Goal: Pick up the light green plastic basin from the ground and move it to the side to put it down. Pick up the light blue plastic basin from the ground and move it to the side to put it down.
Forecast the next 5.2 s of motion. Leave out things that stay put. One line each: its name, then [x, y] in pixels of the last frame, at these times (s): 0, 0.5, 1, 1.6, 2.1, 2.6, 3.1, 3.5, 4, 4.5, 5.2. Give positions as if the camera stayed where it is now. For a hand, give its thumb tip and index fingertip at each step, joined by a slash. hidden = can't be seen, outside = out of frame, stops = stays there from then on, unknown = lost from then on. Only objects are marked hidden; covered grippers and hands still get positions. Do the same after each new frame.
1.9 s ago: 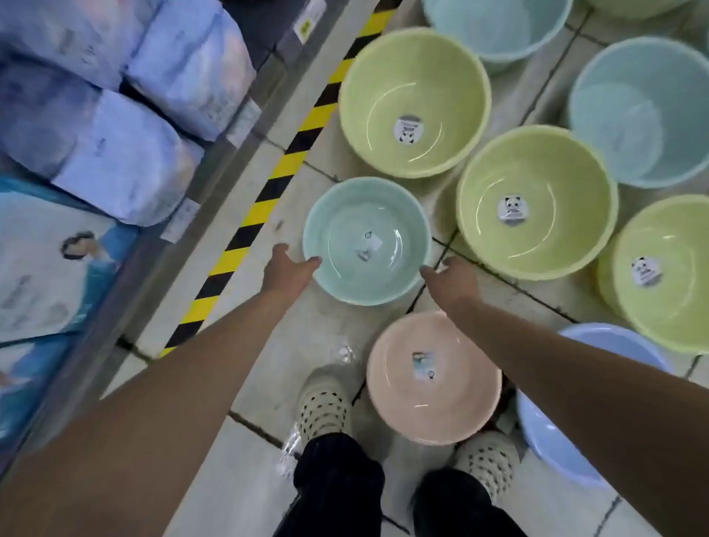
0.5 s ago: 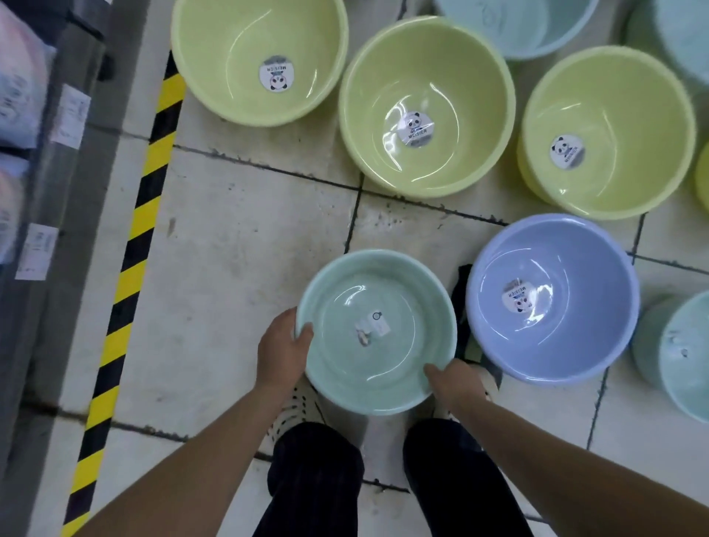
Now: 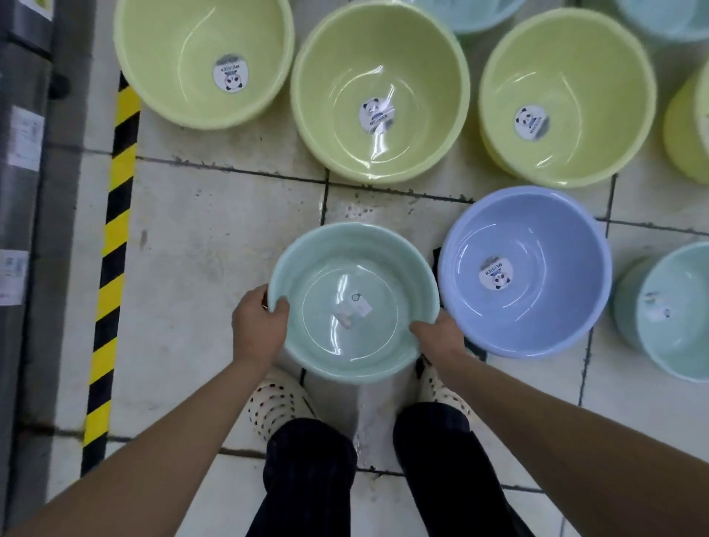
small light green basin: [353, 301] [535, 219] outside outside [676, 313] [662, 313] [672, 317] stops
light blue basin with panda sticker: [525, 271] [525, 271] [525, 271] [525, 271] [525, 271] [525, 271] [525, 271] [458, 278] [462, 287] [499, 255] [322, 131]
left hand: [283, 300]/[286, 297] [458, 104]/[456, 86] unknown
right hand: [416, 325]/[414, 314] outside unknown

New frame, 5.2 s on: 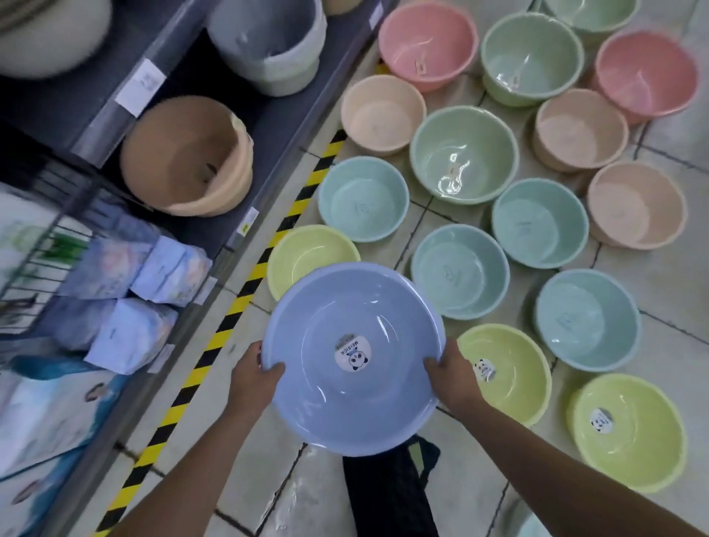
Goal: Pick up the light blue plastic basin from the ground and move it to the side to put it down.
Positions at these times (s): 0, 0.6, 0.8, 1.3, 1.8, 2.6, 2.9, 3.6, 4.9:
light blue basin with panda sticker: [353, 358] [315, 274] [314, 263] [310, 270] [312, 269] [395, 333] [391, 335] [417, 350] [502, 389]
left hand: [282, 367]/[277, 349] [262, 281]/[261, 272] [267, 269]/[265, 257] [269, 273]/[267, 265] [270, 255]/[267, 255] [365, 296]/[371, 289] [364, 302]/[371, 287] [393, 304]/[408, 296] [491, 341]/[496, 338]
right hand: [431, 360]/[435, 347] [366, 274]/[374, 264] [362, 266]/[368, 261] [348, 276]/[353, 270] [358, 275]/[363, 271] [426, 367]/[437, 369] [421, 368]/[433, 367] [451, 395]/[467, 389] [521, 440]/[529, 442]

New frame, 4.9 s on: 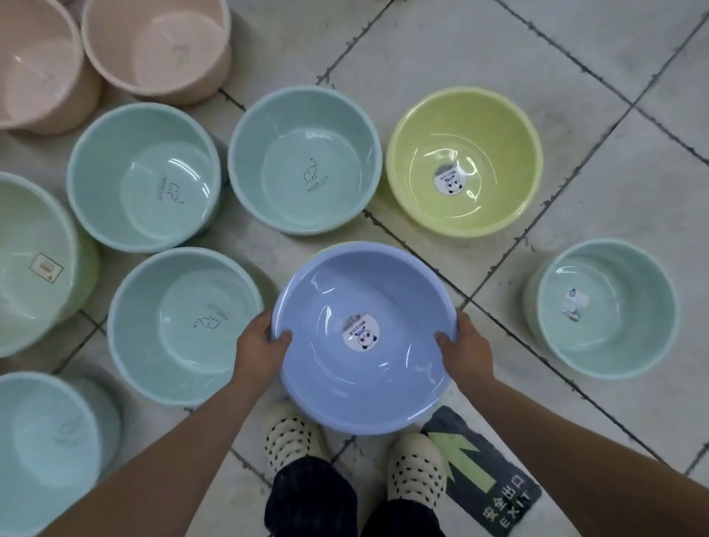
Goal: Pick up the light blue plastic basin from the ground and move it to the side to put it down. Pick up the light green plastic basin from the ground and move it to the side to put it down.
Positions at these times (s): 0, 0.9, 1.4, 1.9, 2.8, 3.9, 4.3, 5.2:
light blue basin with panda sticker: [364, 338] [408, 288] [510, 122] [480, 162] [490, 171] [437, 154] stops
pale teal basin with elephant logo: [305, 159] [305, 159] [305, 159] [305, 159] [305, 159] [311, 167] [286, 142] [181, 334]
left hand: [287, 335]/[287, 320] [300, 254]/[310, 227] [396, 95]/[399, 82] [408, 142]/[397, 135] [426, 153]/[416, 140] [268, 212]/[255, 211] [235, 200]/[220, 192] [141, 407]/[139, 408]
right hand: [442, 333]/[450, 315] [521, 303]/[528, 273] [629, 146]/[635, 127] [553, 178]/[559, 174] [552, 181]/[569, 192] [365, 159]/[377, 129] [347, 121]/[348, 85] [217, 292]/[212, 261]

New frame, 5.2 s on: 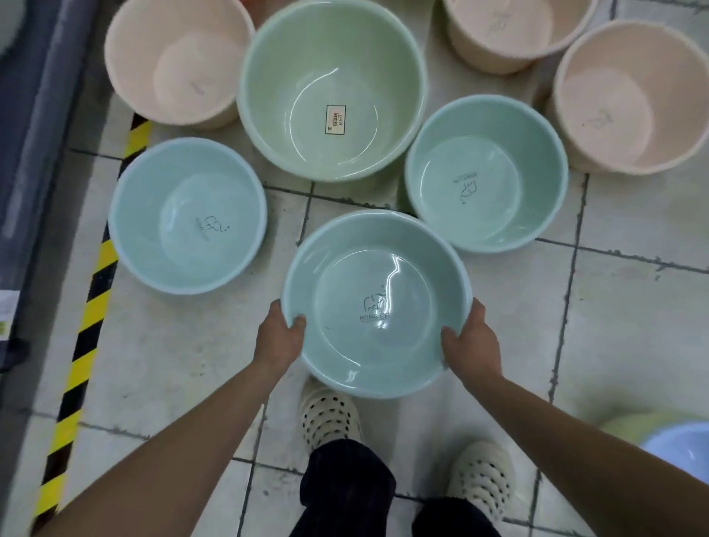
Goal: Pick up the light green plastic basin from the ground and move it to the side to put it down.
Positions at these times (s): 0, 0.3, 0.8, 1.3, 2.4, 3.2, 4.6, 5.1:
pale teal basin with elephant logo: [377, 303] [376, 299] [330, 303] [130, 246] [180, 219] [107, 144] [155, 50] [144, 40]
left hand: [301, 314]/[292, 305] [308, 317]/[296, 306] [246, 342]/[236, 344] outside [112, 249]/[109, 250] [23, 183]/[14, 183] [86, 71]/[86, 76] [66, 51]/[69, 56]
right hand: [447, 329]/[466, 302] [439, 318]/[456, 291] [414, 304]/[422, 270] [242, 205]/[259, 154] [240, 208]/[248, 191] [191, 115]/[190, 103] [218, 32]/[230, 26] [211, 23]/[224, 14]

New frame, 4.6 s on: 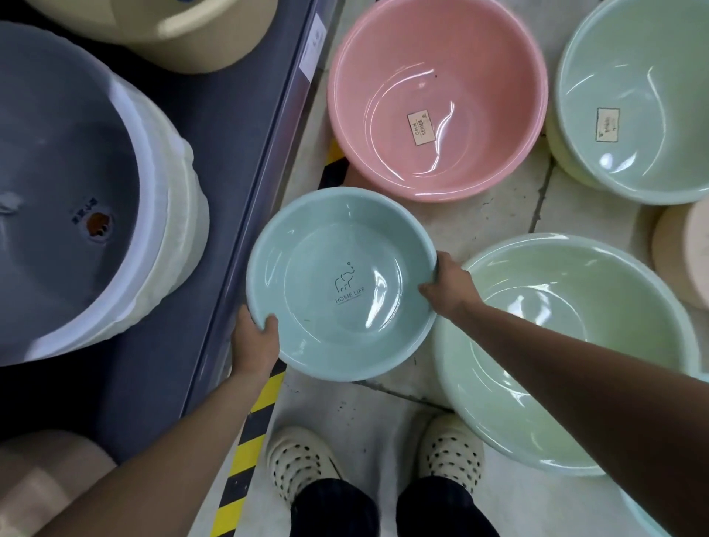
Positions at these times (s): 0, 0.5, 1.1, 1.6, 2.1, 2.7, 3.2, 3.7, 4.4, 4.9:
pale teal basin with elephant logo: [342, 283] [344, 292] outside hidden outside outside outside outside outside outside
left hand: [271, 317]/[265, 312] [264, 314]/[262, 314] [550, 227]/[599, 183] unknown
right hand: [427, 286]/[431, 264] [434, 298]/[436, 267] outside unknown

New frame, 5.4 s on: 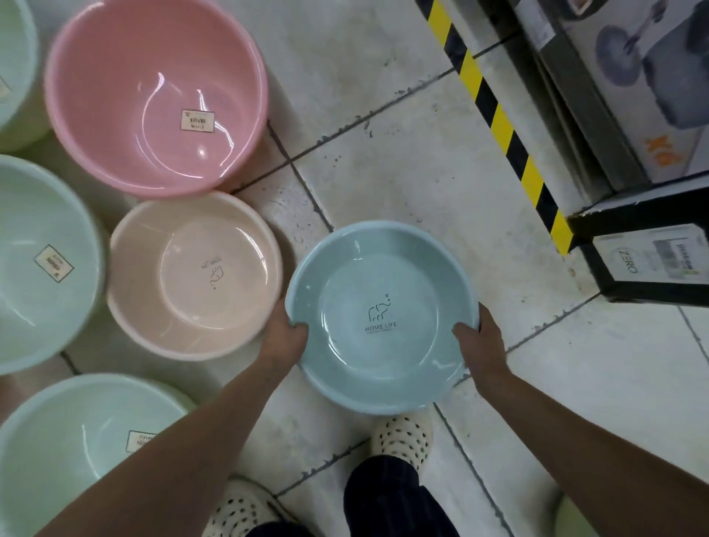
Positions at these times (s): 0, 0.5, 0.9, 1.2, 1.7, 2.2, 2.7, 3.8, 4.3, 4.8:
pale teal basin with elephant logo: [382, 317] [281, 305] [171, 276] [229, 295] [255, 302] [357, 329] [522, 411] [530, 404] stops
left hand: [306, 324]/[301, 301] [140, 347]/[145, 337] [54, 335]/[56, 329] [121, 345]/[123, 333] [159, 348]/[155, 330] [245, 348]/[256, 329] [485, 396]/[497, 382] [424, 346]/[432, 337] outside outside
right hand: [456, 329]/[458, 305] [356, 315]/[356, 278] [226, 271]/[220, 243] [286, 298]/[277, 283] [310, 303]/[313, 276] [453, 383]/[459, 354] [610, 513]/[624, 492] [563, 420]/[579, 395] [237, 444]/[262, 382] [145, 476]/[161, 425]

